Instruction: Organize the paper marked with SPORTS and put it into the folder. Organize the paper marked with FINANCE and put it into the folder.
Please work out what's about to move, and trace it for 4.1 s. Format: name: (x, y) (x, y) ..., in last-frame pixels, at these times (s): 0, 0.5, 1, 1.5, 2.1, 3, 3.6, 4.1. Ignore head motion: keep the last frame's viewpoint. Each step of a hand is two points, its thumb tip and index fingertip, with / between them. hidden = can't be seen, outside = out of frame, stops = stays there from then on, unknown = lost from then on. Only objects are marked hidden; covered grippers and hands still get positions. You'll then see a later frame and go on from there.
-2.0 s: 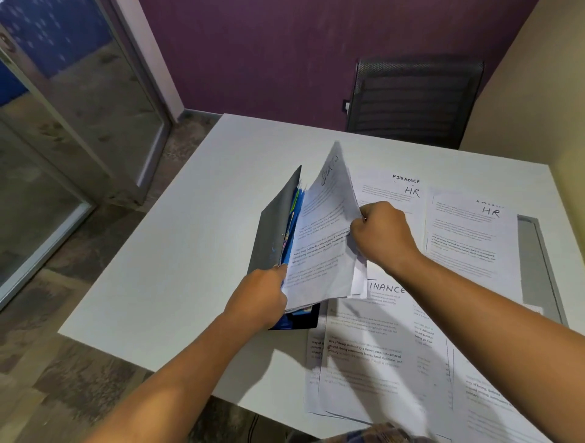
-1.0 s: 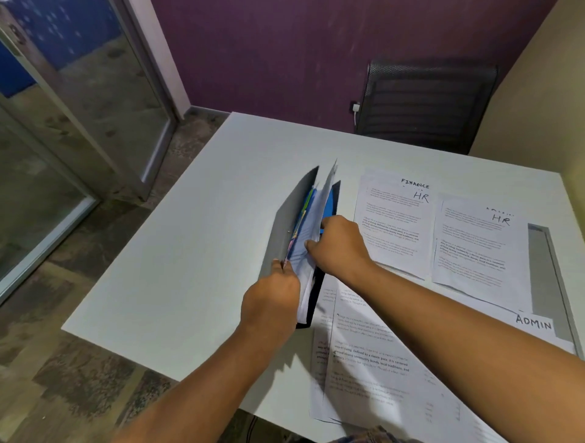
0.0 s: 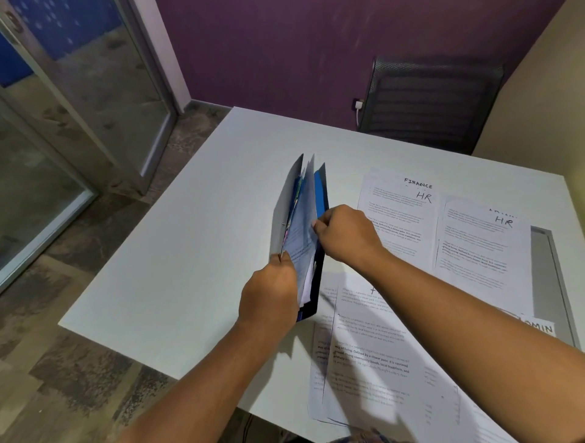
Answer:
black expanding folder: (294, 233) (292, 228) (281, 220) (293, 231) (294, 246) (288, 245) stops
papers marked SPORTS: (303, 237) (303, 237) (294, 217) (300, 224) (332, 251) hidden hidden hidden
sheet marked FINANCE: (375, 358) (375, 358) (375, 358) (375, 358) (375, 358) (375, 358) (389, 349) (386, 347)
sheet marked FINANCE: (520, 358) (520, 358) (520, 358) (520, 358) (520, 358) (520, 358) outside outside
left hand: (275, 287)/(279, 246) (275, 278)/(274, 241) (248, 279)/(245, 236) (257, 289)/(274, 226) (308, 285)/(301, 285) (316, 292)/(308, 262) (380, 356)/(366, 320) (370, 355)/(354, 333)
right hand: (321, 223)/(324, 237) (326, 242)/(319, 225) (337, 201)/(327, 198) (330, 207)/(324, 202) (349, 249)/(346, 247) (461, 384)/(466, 371) (490, 409)/(505, 376) (506, 430)/(516, 395)

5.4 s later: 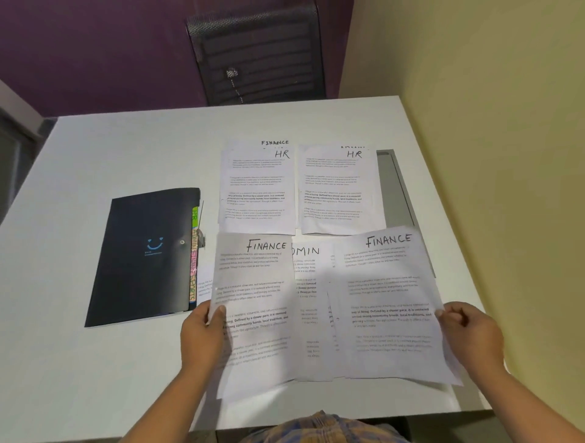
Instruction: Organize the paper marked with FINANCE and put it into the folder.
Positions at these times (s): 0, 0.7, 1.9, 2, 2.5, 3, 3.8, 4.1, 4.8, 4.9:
sheet marked FINANCE: (256, 311) (265, 207) hidden hidden hidden hidden hidden hidden hidden hidden
sheet marked FINANCE: (388, 306) (307, 294) (284, 237) (289, 225) (281, 167) (271, 197) stops
sheet marked FINANCE: hidden hidden hidden hidden hidden hidden (363, 166) (366, 168) (380, 162) (381, 162)
paper pile topped by HR sheet: (340, 189) (340, 189) (340, 189) (340, 189) (340, 189) (334, 183) (328, 174) (329, 173) (330, 165) (330, 163)
left hand: (221, 307)/(226, 301) (244, 257)/(265, 262) (278, 253)/(279, 245) (274, 242)/(277, 236) (255, 207)/(260, 202) (248, 232)/(251, 236) (249, 235)/(251, 233) stops
right hand: (439, 309)/(440, 318) (355, 282)/(351, 283) (342, 266)/(343, 263) (347, 259)/(344, 255) (360, 195)/(358, 209) (350, 210)/(369, 214) (361, 190)/(361, 198) (361, 202)/(369, 208) (388, 184)/(388, 195) (395, 183)/(391, 191)

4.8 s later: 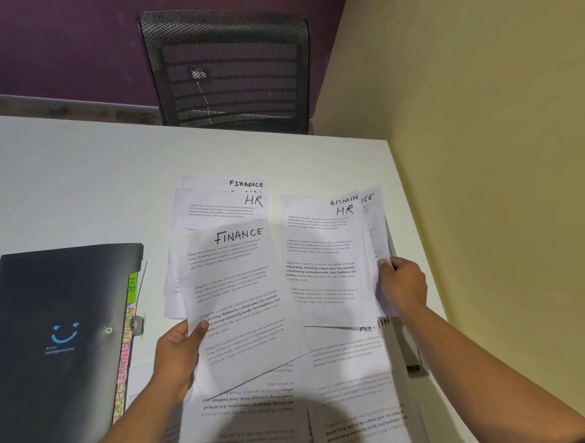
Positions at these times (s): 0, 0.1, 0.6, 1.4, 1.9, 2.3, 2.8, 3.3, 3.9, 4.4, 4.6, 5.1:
sheet marked FINANCE: hidden hidden hidden (192, 277) (227, 241) (210, 291) hidden hidden hidden hidden hidden hidden
sheet marked FINANCE: (242, 306) (241, 306) (240, 310) (261, 257) (283, 249) (305, 287) hidden hidden hidden hidden hidden hidden
sheet marked FINANCE: (378, 233) (378, 233) (425, 212) (285, 380) (292, 373) (305, 349) (295, 326) (307, 304) (305, 292) (305, 298) (306, 300) (302, 303)
sheet marked FINANCE in bold: (229, 183) (229, 183) (229, 183) (229, 183) (229, 183) (229, 183) (229, 183) (229, 183) (229, 183) (246, 179) (217, 189) (142, 181)
paper pile topped by HR sheet: (329, 260) (330, 260) (337, 218) stops
paper pile topped by HR sheet: (221, 208) (221, 208) (221, 208) (221, 208) (221, 208) (221, 208) (221, 208) (219, 250) (222, 249) (236, 246) (233, 250) (193, 273)
left hand: (208, 324)/(211, 315) (208, 322)/(211, 316) (207, 325)/(210, 317) (235, 385)/(239, 363) (229, 380)/(237, 373) (240, 361)/(242, 351) (253, 329)/(255, 318) (186, 278)/(180, 276) (214, 256)/(190, 258) (210, 260)/(204, 258) (214, 257)/(182, 259) (60, 203)/(70, 194)
right hand: (385, 261)/(385, 276) (393, 261)/(389, 273) (478, 227)/(473, 224) (331, 381)/(321, 369) (326, 379)/(331, 367) (328, 364)/(341, 344) (329, 341)/(336, 324) (342, 307)/(338, 307) (344, 298)/(340, 300) (342, 304)/(337, 300) (339, 305)/(335, 301) (337, 306)/(331, 305)

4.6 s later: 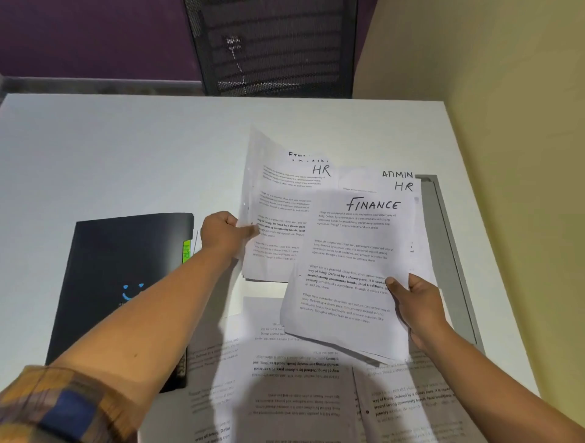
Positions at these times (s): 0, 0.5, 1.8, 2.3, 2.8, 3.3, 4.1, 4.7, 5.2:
sheet marked FINANCE: hidden hidden (319, 226) (279, 248) (222, 246) hidden hidden hidden hidden
sheet marked FINANCE: hidden hidden (333, 265) (333, 285) (288, 264) (330, 295) hidden hidden hidden
sheet marked FINANCE: (352, 272) (350, 275) hidden hidden (377, 302) (380, 324) hidden hidden hidden
sheet marked FINANCE in bold: (261, 160) (189, 151) (339, 425) (344, 438) outside outside (360, 371) (350, 315) (340, 289)
paper pile topped by HR sheet: (282, 219) (259, 240) stops
left hand: (259, 227)/(231, 228) (125, 170)/(131, 162) (265, 413)/(276, 406) (247, 414)/(265, 399) (260, 427)/(265, 398) outside/(296, 424) (307, 376)/(312, 366) (300, 328)/(302, 317) (294, 319)/(294, 309)
right hand: (388, 278)/(383, 274) (386, 279)/(380, 278) (392, 391)/(380, 367) (397, 406)/(391, 380) (410, 416)/(402, 400) (395, 434)/(395, 395) (410, 387)/(421, 374) (376, 346)/(388, 329) (352, 330)/(361, 311)

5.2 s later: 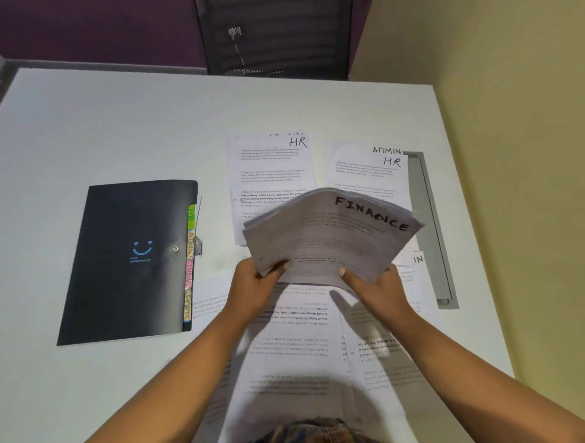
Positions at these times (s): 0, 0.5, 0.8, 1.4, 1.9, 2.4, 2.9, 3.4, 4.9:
black expanding folder: (132, 259) (132, 259) (132, 259) (124, 258) (111, 253) (117, 250) (111, 260) (98, 261) (127, 259)
sheet marked FINANCE in bold: (329, 237) (306, 263) (320, 294) (319, 312) (308, 306) (210, 247) (166, 243) (138, 266) (96, 266)
left hand: (289, 262)/(289, 252) (256, 279)/(259, 274) (187, 308)/(148, 297) (164, 328)/(168, 278) (123, 322)/(110, 292) (121, 331)/(119, 277) (124, 325)/(110, 282) (96, 332)/(90, 287) (76, 343)/(63, 291)
right hand: (339, 271)/(347, 254) (345, 286)/(336, 283) (357, 314)/(343, 306) (357, 335)/(343, 334) (346, 330)/(329, 329) (261, 268)/(250, 274) (208, 259)/(204, 272) (185, 274)/(192, 294) (158, 229)/(155, 239)

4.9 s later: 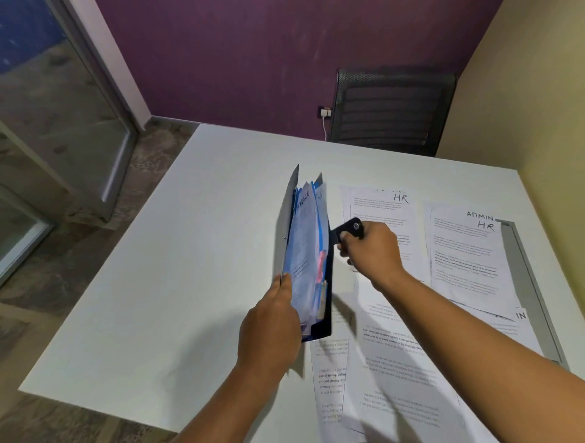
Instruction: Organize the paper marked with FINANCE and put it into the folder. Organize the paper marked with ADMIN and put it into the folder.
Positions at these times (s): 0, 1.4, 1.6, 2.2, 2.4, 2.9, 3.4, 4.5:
black expanding folder: (303, 256) (281, 252) (279, 259) (271, 258) stops
sheet marked ADMIN: (393, 365) (393, 365) (393, 365) (393, 365) (393, 365) (413, 356) (429, 359) (462, 328)
sheet marked ADMIN: (507, 333) (507, 333) (507, 333) (507, 333) (507, 333) (508, 379) (508, 384) (563, 376)
left hand: (288, 301)/(281, 264) (310, 305)/(301, 263) (313, 309)/(314, 296) (297, 304)/(278, 279) (298, 309)/(277, 284) (376, 356)/(344, 338) (374, 350)/(361, 350) (389, 325)/(398, 322)
right hand: (345, 234)/(341, 241) (348, 293)/(354, 278) (394, 326)/(393, 319) (459, 379)/(452, 369) (466, 393)/(456, 377) (516, 394)/(518, 374) (544, 409)/(574, 404) outside

